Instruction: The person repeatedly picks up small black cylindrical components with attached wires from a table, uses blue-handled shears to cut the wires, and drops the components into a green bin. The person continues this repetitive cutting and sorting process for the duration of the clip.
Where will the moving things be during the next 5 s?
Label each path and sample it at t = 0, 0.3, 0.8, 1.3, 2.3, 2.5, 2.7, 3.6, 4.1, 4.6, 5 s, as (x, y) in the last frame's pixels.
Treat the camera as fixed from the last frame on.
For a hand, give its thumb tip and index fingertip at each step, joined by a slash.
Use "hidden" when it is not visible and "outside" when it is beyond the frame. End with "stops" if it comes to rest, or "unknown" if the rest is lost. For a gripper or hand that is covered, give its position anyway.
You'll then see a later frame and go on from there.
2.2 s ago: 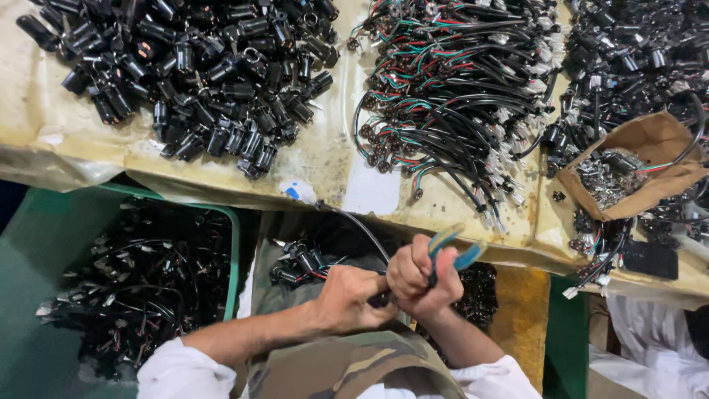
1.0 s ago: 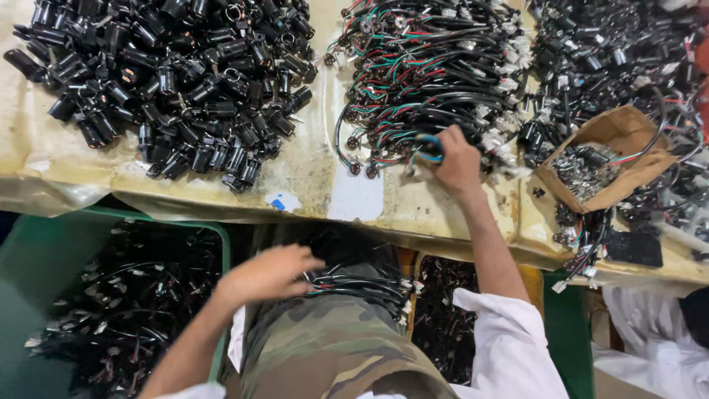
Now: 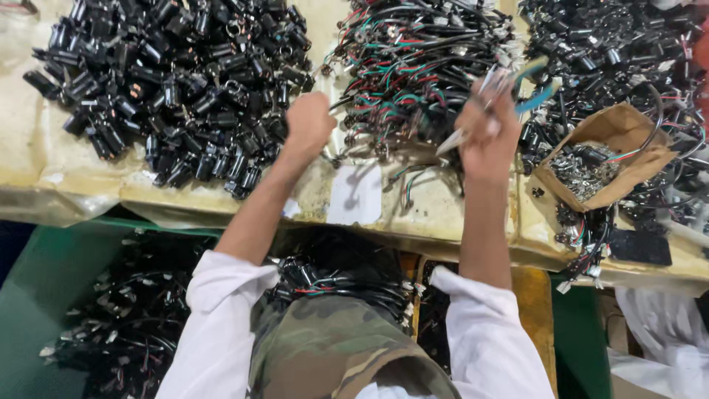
blue-handled shears: (526, 89) (401, 188) (374, 252) (430, 254) (334, 219) (332, 212) (335, 207) (382, 266) (378, 260) (429, 266) (451, 240)
black cylindrical component: hidden hidden hidden hidden hidden (302, 114) (303, 96) (308, 232) (339, 274) (362, 315) (338, 310)
bunch of black cables: (415, 111) (416, 135) (416, 135) (422, 141) (410, 145) stops
black cable with white connector: hidden hidden hidden hidden (360, 155) (359, 148) (361, 149) (365, 196) (356, 216) (347, 239) (362, 257)
left hand: (329, 116)/(320, 109) (279, 52)/(270, 46) (424, 207)/(456, 164) (407, 147)/(407, 125) (301, 118)/(293, 86) (299, 129)/(293, 112) (313, 112)/(305, 90) (303, 226)/(318, 238) (351, 294)/(355, 274) (372, 319)/(360, 304) (338, 326)/(343, 309)
right hand: (505, 99)/(493, 92) (379, 193)/(381, 194) (352, 246)/(356, 245) (415, 226)/(423, 220) (346, 224)/(341, 208) (335, 214)/(339, 200) (337, 214)/(340, 196) (349, 260)/(358, 254) (358, 274)/(360, 260) (452, 285)/(413, 290) (417, 264)/(409, 260)

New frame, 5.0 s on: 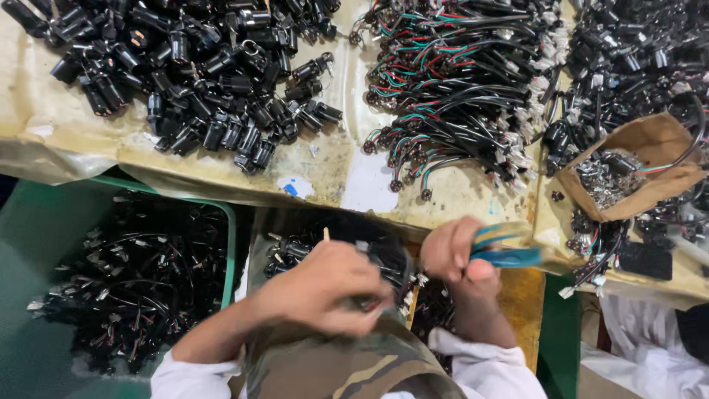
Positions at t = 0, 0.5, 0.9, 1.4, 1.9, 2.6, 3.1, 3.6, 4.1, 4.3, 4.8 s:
blue-handled shears: (501, 248) (426, 166) (376, 188) (383, 195) (477, 255) (457, 250) (407, 117) (369, 184) (367, 186) (368, 191) (447, 259)
black cylindrical component: (327, 113) (327, 113) (340, 97) (350, 193) (371, 236) (382, 293) (325, 278) hidden hidden hidden hidden
black cylindrical component: hidden hidden hidden (302, 126) (302, 126) (302, 126) (302, 126) (304, 123) (330, 164) (328, 173) (374, 248)
black cable with white connector: hidden hidden (422, 154) (423, 159) (417, 196) (377, 220) (376, 278) hidden hidden hidden hidden
black cable with white connector: hidden hidden hidden hidden hidden hidden hidden hidden (405, 147) (404, 148) (394, 171)
left hand: (362, 318)/(369, 301) (329, 244)/(337, 225) (354, 113)/(343, 92) (346, 194)/(363, 193) (383, 246)/(389, 229) (392, 300)/(383, 285) (333, 291)/(346, 273) (326, 138)/(304, 126) (322, 141)/(348, 136) (329, 156)/(344, 171) (380, 257)/(383, 240)
right hand: (462, 269)/(448, 261) (397, 172)/(400, 160) (377, 201)/(377, 177) (376, 204)/(388, 189) (440, 249)/(438, 231) (491, 273)/(444, 276) (395, 132)/(403, 118) (363, 191)/(374, 181) (372, 200)/(373, 177) (369, 198)/(374, 183) (416, 251)/(419, 237)

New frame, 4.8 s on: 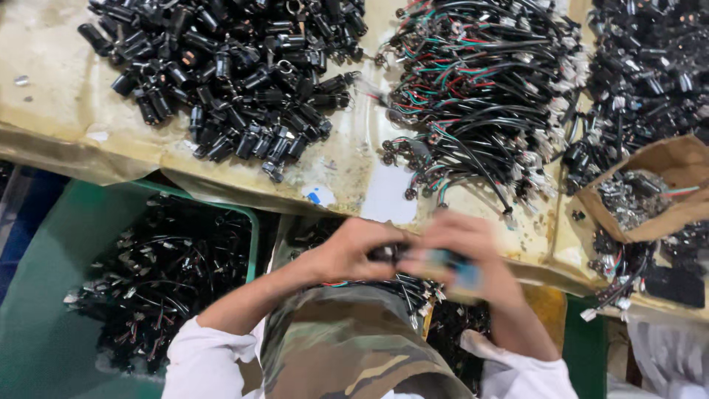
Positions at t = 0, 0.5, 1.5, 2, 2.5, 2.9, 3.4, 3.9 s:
blue-handled shears: (456, 272) (501, 282) (397, 200) (386, 193) (453, 179) (434, 202) (440, 226) (664, 149)
black cylindrical component: (384, 254) (392, 284) hidden hidden hidden hidden hidden hidden
black cylindrical component: (323, 101) (323, 101) (323, 101) (351, 94) (377, 181) (397, 201) (427, 216) hidden
black cable with white connector: (407, 187) (394, 213) (371, 276) hidden hidden hidden hidden hidden
black cable with white connector: hidden hidden hidden hidden (436, 140) (437, 145) (431, 174) (413, 179)
left hand: (390, 269)/(394, 252) (400, 296)/(401, 276) (337, 254)/(342, 244) (356, 115)/(351, 93) (385, 200)/(377, 174) (391, 219)/(392, 195) (405, 232)/(413, 203) (333, 158)/(320, 119)
right hand: (426, 263)/(429, 250) (482, 289)/(455, 273) (392, 189)/(392, 181) (392, 209)/(395, 181) (426, 180)/(435, 173) (412, 196)/(422, 187) (408, 229)/(428, 212) (636, 136)/(666, 139)

